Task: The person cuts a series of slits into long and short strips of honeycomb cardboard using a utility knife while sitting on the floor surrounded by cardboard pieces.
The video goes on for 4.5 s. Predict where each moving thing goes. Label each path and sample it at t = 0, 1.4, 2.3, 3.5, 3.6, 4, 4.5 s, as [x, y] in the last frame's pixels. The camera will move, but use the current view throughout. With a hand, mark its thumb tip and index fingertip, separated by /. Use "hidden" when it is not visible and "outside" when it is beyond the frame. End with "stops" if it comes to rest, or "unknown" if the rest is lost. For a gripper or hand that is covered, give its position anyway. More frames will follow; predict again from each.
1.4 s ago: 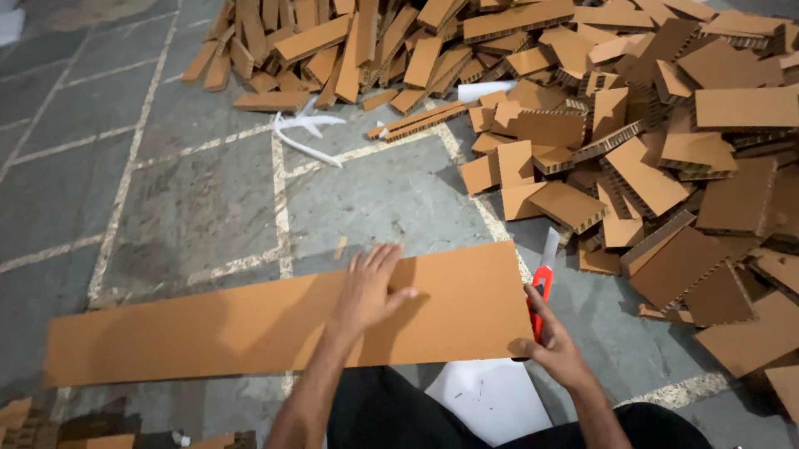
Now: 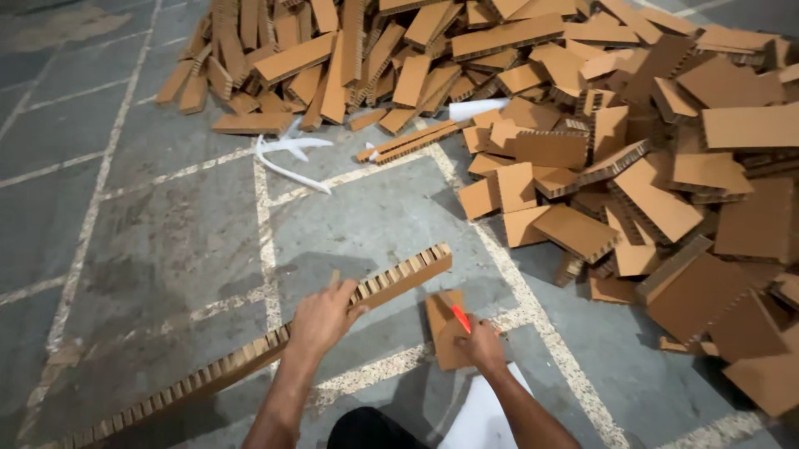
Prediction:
long honeycomb cardboard strip: [250, 362] [228, 386] [240, 378] [232, 385] [230, 383] [237, 375] [224, 384]
red utility knife: [461, 318] [455, 340] [452, 337] [451, 333] [452, 331] [452, 328] [482, 369]
small flat cardboard block: [447, 329] [428, 371] stops
left hand: [367, 308]/[351, 290] [411, 327]/[399, 314] [413, 325]/[401, 309] [416, 324]/[404, 311] [417, 324]/[404, 311] [419, 322]/[407, 309] [417, 327]/[411, 305]
right hand: [455, 342]/[465, 315] [460, 376]/[460, 338] [456, 373]/[458, 337] [454, 373]/[456, 334] [456, 369]/[456, 329] [457, 365]/[457, 326] [487, 400]/[483, 348]

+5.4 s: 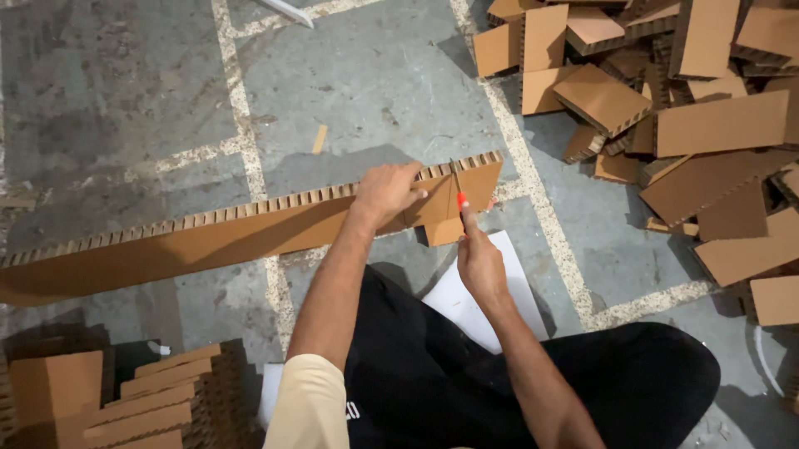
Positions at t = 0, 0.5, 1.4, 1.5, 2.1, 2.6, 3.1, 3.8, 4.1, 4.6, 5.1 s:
long honeycomb cardboard strip: [250, 234] [252, 235] [237, 229] [239, 230] [250, 227] [248, 229] [233, 237] [258, 229] [262, 230] [268, 229] [270, 228]
red utility knife: [462, 202] [458, 196] [465, 196] [462, 196] [461, 185] [460, 185] [461, 227] [473, 195] [460, 192] [465, 185] [460, 183]
right hand: [464, 240]/[468, 201] [460, 239]/[465, 201] [463, 234]/[475, 192] [461, 233]/[470, 192] [462, 227]/[467, 184] [461, 225]/[466, 186] [466, 266]/[465, 231] [470, 232]/[483, 194] [461, 233]/[466, 193] [466, 228]/[471, 185] [464, 225]/[467, 181]

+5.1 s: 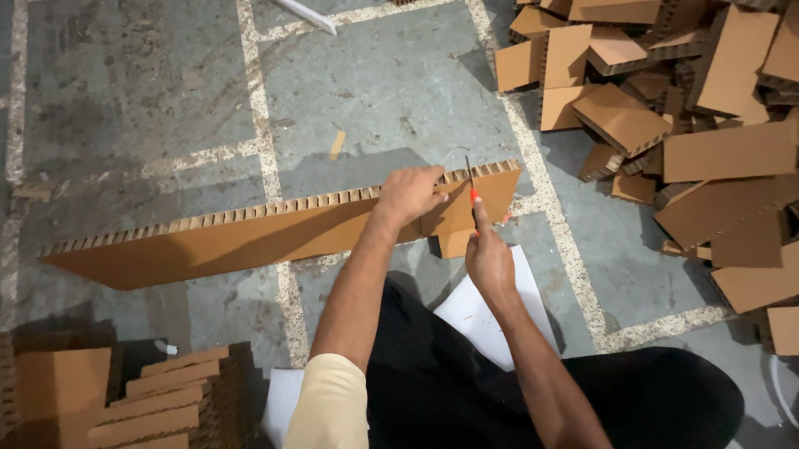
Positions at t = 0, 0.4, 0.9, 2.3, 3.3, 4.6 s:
long honeycomb cardboard strip: [282, 232] [264, 238] [270, 234] [303, 222] [320, 230] [321, 234]
red utility knife: [474, 197] [470, 246] [571, 219] [467, 205] [470, 210] [510, 223]
left hand: [447, 198]/[436, 181] [448, 200]/[438, 179] [404, 209]/[399, 189] [441, 193]/[430, 177] [440, 200]/[429, 181] [416, 213]/[404, 193]
right hand: [475, 239]/[481, 195] [472, 282]/[475, 244] [550, 250]/[584, 209] [470, 250]/[475, 213] [468, 247]/[475, 209] [509, 254]/[533, 210]

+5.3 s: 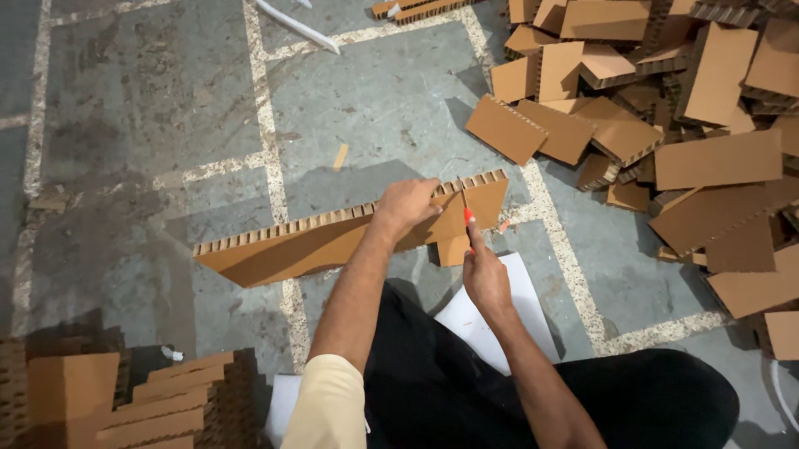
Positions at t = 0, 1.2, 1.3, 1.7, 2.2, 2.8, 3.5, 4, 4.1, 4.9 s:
long honeycomb cardboard strip: [350, 236] [327, 238] [337, 231] [358, 231] [362, 227] [370, 223] [347, 233] [354, 232] [378, 232] [392, 225]
red utility knife: [468, 217] [560, 232] [558, 234] [473, 227] [467, 222] [463, 208] [458, 248] [515, 229] [478, 226] [458, 244]
left hand: [439, 210]/[431, 192] [431, 213]/[433, 181] [414, 214]/[415, 182] [430, 215]/[421, 196] [435, 211]/[429, 192] [436, 209]/[430, 191] [435, 213]/[426, 194] [396, 229]/[393, 204] [418, 222]/[417, 202] [433, 213]/[427, 194]
right hand: [468, 254]/[474, 217] [549, 249]/[580, 219] [546, 258]/[570, 225] [472, 264]/[482, 227] [466, 260]/[472, 222] [463, 247]/[470, 211] [472, 279]/[467, 244] [508, 264]/[525, 221] [475, 260]/[486, 228] [461, 281]/[462, 245]

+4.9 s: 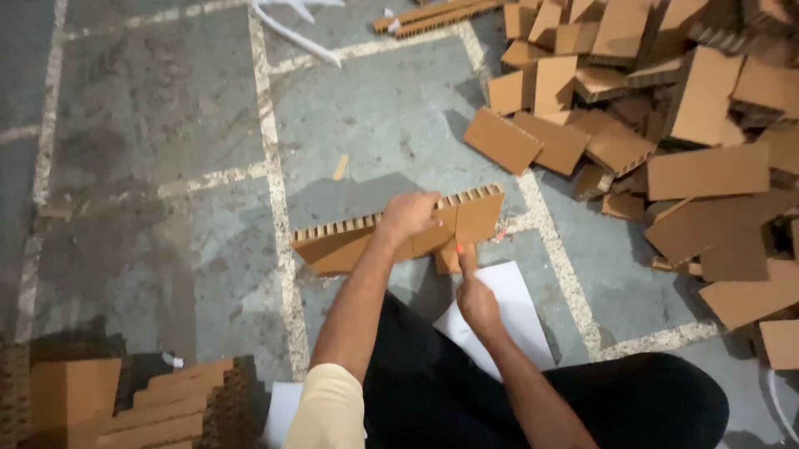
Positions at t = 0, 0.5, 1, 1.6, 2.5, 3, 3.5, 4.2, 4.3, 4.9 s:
long honeycomb cardboard strip: [397, 232] [380, 246] [432, 224] [429, 221] [432, 231] [449, 218] [451, 218] [447, 222] [449, 222] [473, 222]
red utility knife: [462, 251] [571, 239] [486, 235] [467, 218] [526, 247] [470, 227] [471, 228] [461, 259] [464, 258] [522, 253]
left hand: [438, 220]/[432, 202] [440, 229]/[439, 211] [437, 222]/[437, 202] [434, 218]/[433, 198] [449, 225]/[448, 205] [439, 218]/[436, 199] [441, 218]/[434, 201] [439, 218]/[436, 197] [439, 219]/[434, 199] [456, 225]/[456, 206]
right hand: [465, 287]/[466, 252] [550, 261]/[585, 233] [485, 273]/[496, 235] [466, 257]/[473, 219] [518, 273]/[544, 242] [470, 265]/[476, 227] [470, 267]/[477, 228] [467, 293]/[467, 256] [473, 296]/[470, 263] [513, 278]/[537, 243]

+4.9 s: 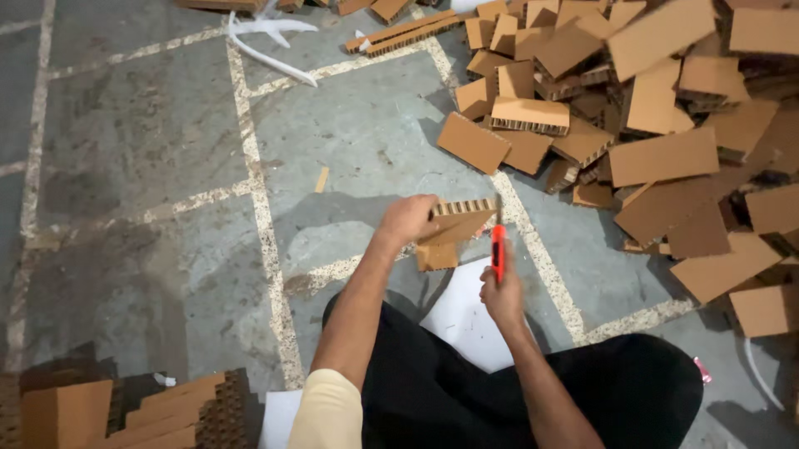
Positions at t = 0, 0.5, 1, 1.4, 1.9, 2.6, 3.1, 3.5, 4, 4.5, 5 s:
long honeycomb cardboard strip: [449, 221] [447, 222] [451, 223] [434, 225] [429, 240] [752, 419] [752, 419] [752, 419] [752, 419] [752, 419] hidden
red utility knife: [498, 248] [454, 228] [451, 239] [479, 249] [571, 215] [644, 211] [559, 223] [479, 249] [519, 227] [517, 249] [511, 245]
rectangular honeycomb cardboard piece: [473, 142] [473, 142] [473, 142] [473, 142] [473, 142] [473, 142] [473, 142] [462, 148] [485, 132] [485, 122] [495, 124]
rectangular honeycomb cardboard piece: [522, 147] [522, 147] [522, 147] [522, 147] [522, 147] [522, 147] [522, 147] [522, 147] [537, 131] [536, 114] [545, 121]
rectangular honeycomb cardboard piece: [529, 115] [529, 115] [529, 115] [529, 115] [529, 115] [529, 115] [529, 115] [529, 115] [544, 95] [546, 85] [561, 96]
left hand: [435, 225]/[433, 208] [431, 220]/[428, 201] [435, 221]/[431, 199] [433, 226]/[430, 203] [442, 249]/[433, 236] [566, 253]/[576, 233] [456, 155]/[453, 153] [442, 127]/[421, 127] [478, 137]/[461, 141] [474, 127]/[476, 129] [497, 147]/[487, 155]
right hand: [491, 273]/[512, 238] [456, 264]/[461, 228] [455, 270]/[458, 239] [470, 280]/[466, 246] [555, 240]/[579, 200] [618, 229]/[671, 207] [546, 237]/[552, 224] [483, 264]/[493, 251] [522, 241]/[528, 225] [507, 250]/[510, 237] [511, 254]/[517, 236]

